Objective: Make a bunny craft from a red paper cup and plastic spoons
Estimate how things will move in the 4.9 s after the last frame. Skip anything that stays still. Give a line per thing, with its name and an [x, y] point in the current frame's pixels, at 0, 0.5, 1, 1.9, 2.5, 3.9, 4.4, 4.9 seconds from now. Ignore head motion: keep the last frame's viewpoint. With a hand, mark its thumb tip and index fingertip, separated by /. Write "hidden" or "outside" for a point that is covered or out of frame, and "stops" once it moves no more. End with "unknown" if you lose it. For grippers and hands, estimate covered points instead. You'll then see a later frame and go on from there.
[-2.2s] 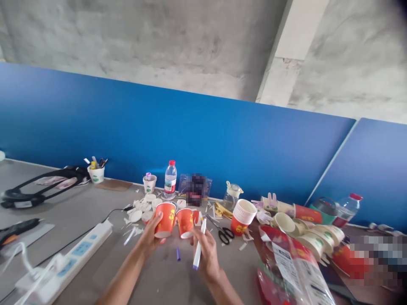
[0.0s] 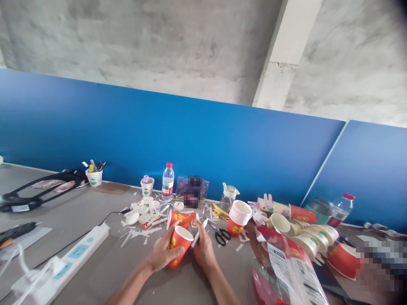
red paper cup: [179, 246] [178, 244] [179, 236] [179, 242] stops
white marker with purple end: [199, 233] [198, 236] [197, 238] [205, 232] [203, 239] [211, 240] [199, 237] [193, 243]
white marker with yellow band: hidden hidden hidden hidden [190, 219] [196, 233] [173, 214] [154, 219]
left hand: [184, 246]/[183, 221] [182, 242]/[179, 220] [184, 241]/[176, 215] unknown
right hand: [195, 239]/[191, 223] [194, 241]/[189, 227] [192, 239]/[189, 227] [206, 240]/[200, 224] [199, 234]/[195, 226] [207, 232]/[202, 227] [199, 237]/[192, 230] [195, 250]/[187, 239]

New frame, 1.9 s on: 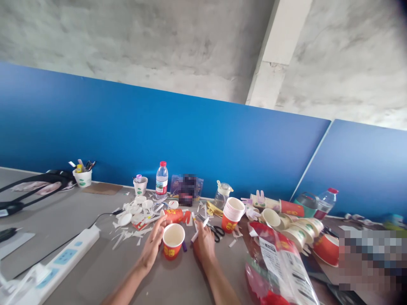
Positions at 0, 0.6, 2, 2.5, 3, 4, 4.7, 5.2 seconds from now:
white marker with purple end: [200, 230] [197, 237] [203, 236] [192, 234] [188, 241] [187, 251] [199, 244] [191, 244]
purple marker cap: [184, 247] [184, 247] [184, 247] hidden hidden hidden [167, 224] [168, 227]
white marker with yellow band: hidden [185, 218] [190, 232] [167, 213] [148, 219] [150, 266] [135, 245] [137, 248]
right hand: [201, 237]/[194, 222] [194, 232]/[189, 225] [201, 230]/[196, 225] [193, 235]/[187, 229] [190, 248]/[182, 238] [178, 250]/[170, 240] [189, 238]/[187, 239] [184, 242]/[181, 240]

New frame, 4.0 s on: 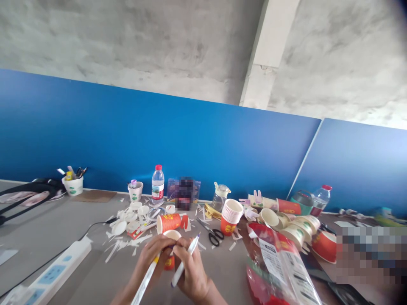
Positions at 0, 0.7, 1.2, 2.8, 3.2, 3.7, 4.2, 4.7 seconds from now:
white marker with purple end: [184, 262] [197, 253] [188, 254] [196, 234] [189, 230] stops
purple marker cap: hidden [163, 231] [165, 234] [198, 218] [197, 220] stops
white marker with yellow band: [146, 279] [130, 256] [132, 260] [142, 243] [155, 239] [193, 263] [193, 264] [193, 257]
left hand: [172, 247]/[176, 245] [160, 229]/[161, 228] [161, 231]/[162, 231] [155, 224]/[155, 228] [155, 231]/[157, 223] [172, 256]/[183, 249] [171, 255]/[177, 262] [169, 254]/[178, 257]
right hand: [176, 258]/[167, 248] [187, 245]/[185, 246] [181, 250]/[179, 247] [199, 233]/[192, 222] [195, 233]/[190, 224] [180, 256]/[173, 254] [180, 259]/[172, 259] [183, 252]/[176, 256]

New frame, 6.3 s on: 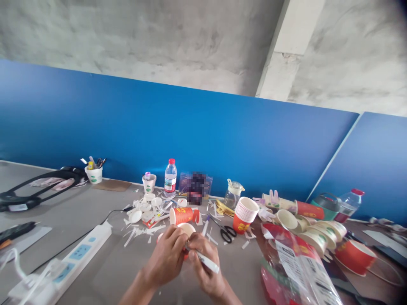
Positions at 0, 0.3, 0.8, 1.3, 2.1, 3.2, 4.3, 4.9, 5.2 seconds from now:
white marker with yellow band: [205, 260] [203, 262] [205, 246] [204, 249] [204, 256] [208, 233] [209, 230] stops
left hand: [184, 242]/[188, 250] [184, 242]/[189, 248] [168, 229]/[177, 222] [183, 237]/[191, 242] [180, 240]/[184, 250] [191, 242]/[200, 237] [195, 244]/[199, 250] [195, 242]/[198, 245] [189, 242]/[196, 238]
right hand: [193, 253]/[186, 253] [191, 254]/[182, 253] [199, 245]/[191, 245] [195, 246]/[191, 247] [191, 246]/[186, 253] [199, 237]/[194, 234] [205, 230]/[197, 237] [207, 228]/[198, 235] [207, 229]/[198, 233]

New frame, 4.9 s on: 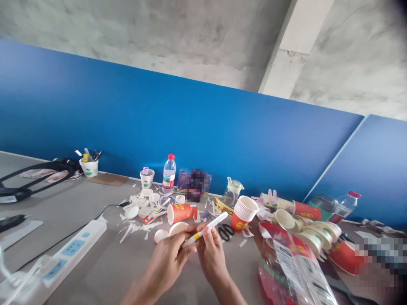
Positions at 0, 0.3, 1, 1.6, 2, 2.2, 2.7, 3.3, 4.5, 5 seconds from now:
red paper cup: [179, 233] [179, 233] [179, 233] [179, 233] [194, 250] [202, 250] [210, 248] [200, 248] [190, 245] [189, 247]
white marker with yellow band: [207, 228] [210, 227] [211, 227] [218, 226] [193, 242] [202, 234] [206, 231] [196, 239] [202, 254] [203, 252]
left hand: [193, 240]/[196, 243] [188, 241]/[194, 236] [189, 240]/[192, 244] [167, 214]/[168, 214] [174, 219]/[173, 220] [171, 216]/[170, 214] [190, 239]/[190, 225] [184, 227]/[187, 228] [177, 225]/[181, 219] [183, 226]/[187, 224]
right hand: [206, 226]/[197, 233] [206, 227]/[197, 231] [208, 225]/[201, 229] [211, 218]/[208, 214] [181, 246]/[188, 222] [193, 235]/[195, 220] [200, 231]/[200, 216] [192, 236]/[194, 222] [195, 241]/[188, 234] [196, 239]/[188, 234]

